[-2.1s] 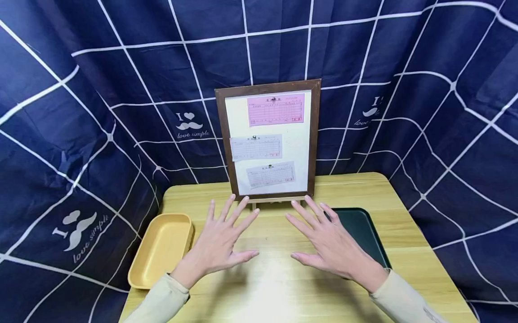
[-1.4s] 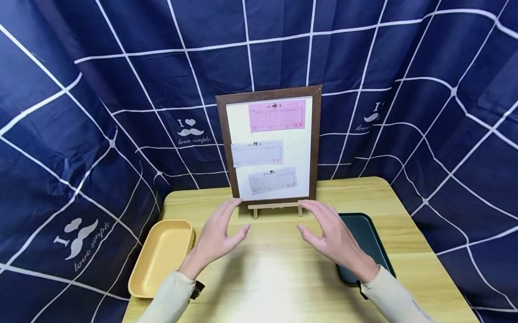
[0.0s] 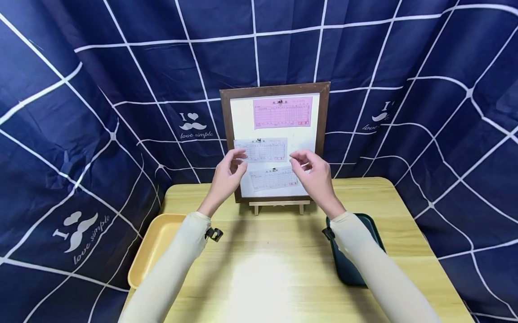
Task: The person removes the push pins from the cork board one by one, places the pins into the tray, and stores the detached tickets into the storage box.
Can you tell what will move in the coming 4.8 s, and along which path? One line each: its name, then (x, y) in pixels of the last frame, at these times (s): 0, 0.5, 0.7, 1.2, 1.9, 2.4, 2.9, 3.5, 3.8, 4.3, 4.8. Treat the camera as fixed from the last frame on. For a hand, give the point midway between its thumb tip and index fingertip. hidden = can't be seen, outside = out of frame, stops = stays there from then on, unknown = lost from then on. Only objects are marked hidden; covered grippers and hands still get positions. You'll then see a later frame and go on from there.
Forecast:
left hand: (252, 157) (253, 146) (253, 144) (254, 136) (256, 132) (262, 131) (264, 129) stops
right hand: (299, 159) (293, 150) (294, 147) (293, 139) (290, 129) (291, 129) (290, 128) (293, 117) (292, 111) (291, 107) (291, 103)

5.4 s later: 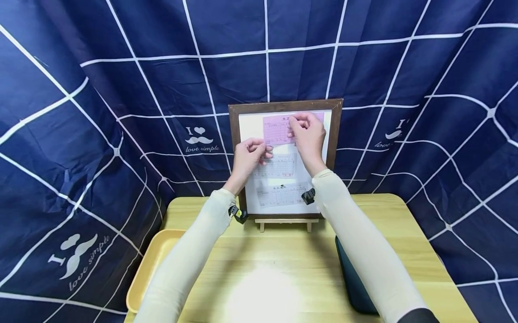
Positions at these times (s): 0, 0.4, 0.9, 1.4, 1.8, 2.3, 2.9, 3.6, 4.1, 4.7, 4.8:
pink paper ticket: (289, 129) (289, 129) (290, 129) (290, 132) (291, 132) (290, 134) (283, 139) (276, 144) (271, 147) (268, 149) (267, 149)
small metal push pin: (290, 118) (289, 118) (289, 118) (289, 120) (291, 121) (294, 125) (295, 132) (302, 144) (304, 150) stops
left hand: (274, 144) (275, 144) (276, 143) (275, 144) (275, 146) (272, 148) (267, 151) (260, 158) (255, 161) (252, 164) (251, 165)
right hand: (299, 116) (298, 117) (298, 117) (298, 119) (300, 121) (304, 125) (305, 134) (312, 144) (314, 151) (315, 154) (316, 155)

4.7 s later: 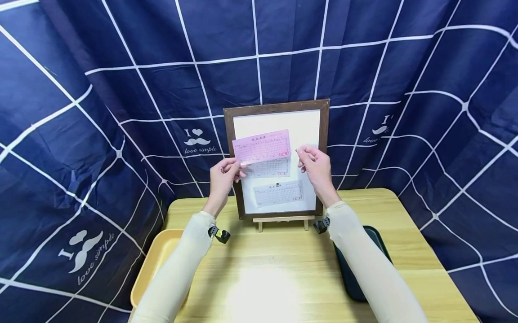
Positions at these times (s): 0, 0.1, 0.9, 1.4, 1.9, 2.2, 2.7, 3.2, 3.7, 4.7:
pink paper ticket: (261, 147) (261, 147) (254, 154) (250, 159) (244, 163) (241, 166) (236, 171) (231, 178) (229, 181) (218, 191)
small metal push pin: (296, 150) (296, 150) (301, 161) (305, 169) (305, 176) (307, 180) (309, 185) (312, 190) (315, 195) (317, 201)
left hand: (247, 162) (247, 162) (241, 170) (236, 175) (231, 180) (229, 182) (223, 189) (219, 196) (217, 199) (208, 210)
right hand: (306, 151) (307, 152) (310, 163) (314, 170) (314, 176) (317, 181) (319, 186) (322, 191) (325, 196) (327, 203)

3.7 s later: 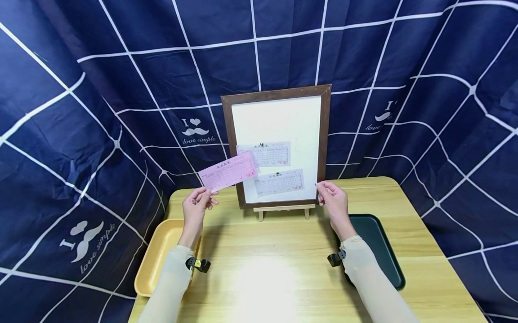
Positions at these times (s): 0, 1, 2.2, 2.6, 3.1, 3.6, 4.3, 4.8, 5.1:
pink paper ticket: (228, 172) (217, 182) (210, 193) (206, 197) (203, 200) (197, 203) (195, 209) (190, 212) (182, 223)
small metal push pin: (316, 185) (317, 191) (322, 198) (322, 201) (323, 203) (326, 206) (329, 209) (330, 211) (331, 213)
left hand: (217, 191) (208, 201) (201, 214) (198, 219) (196, 222) (192, 226) (191, 232) (186, 236) (182, 239)
right hand: (326, 186) (328, 193) (331, 200) (332, 203) (333, 205) (336, 208) (338, 211) (339, 213) (340, 215)

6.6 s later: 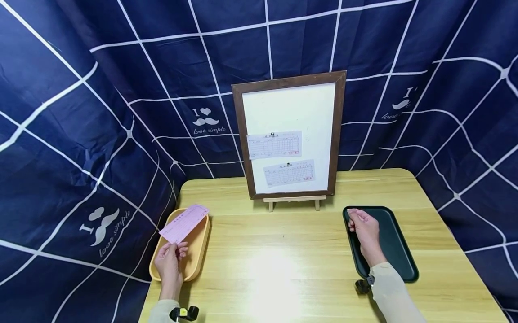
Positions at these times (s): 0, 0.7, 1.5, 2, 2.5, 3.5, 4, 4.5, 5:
pink paper ticket: (184, 223) (183, 227) (183, 234) (187, 236) (186, 237) (183, 246) stops
small metal push pin: (347, 210) (350, 213) (355, 215) (358, 218) stops
left hand: (181, 246) (179, 249) (176, 252) (180, 251) (175, 251) (171, 249) (183, 238) (197, 227) (210, 218)
right hand: (357, 212) (360, 215) (365, 217) (368, 220) (369, 223) (371, 223) (374, 221) (374, 218) (369, 214)

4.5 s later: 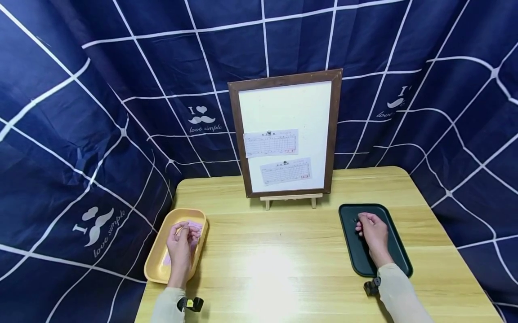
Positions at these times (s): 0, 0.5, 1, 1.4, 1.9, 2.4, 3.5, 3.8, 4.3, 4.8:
left hand: (193, 226) (206, 217) (217, 206) (224, 200) (229, 193) (234, 187) (243, 176) (245, 174) (247, 171) (251, 168)
right hand: (369, 215) (365, 212) (355, 204) (348, 200) (339, 191) (329, 183) (315, 168) (310, 165) (307, 162) (303, 159)

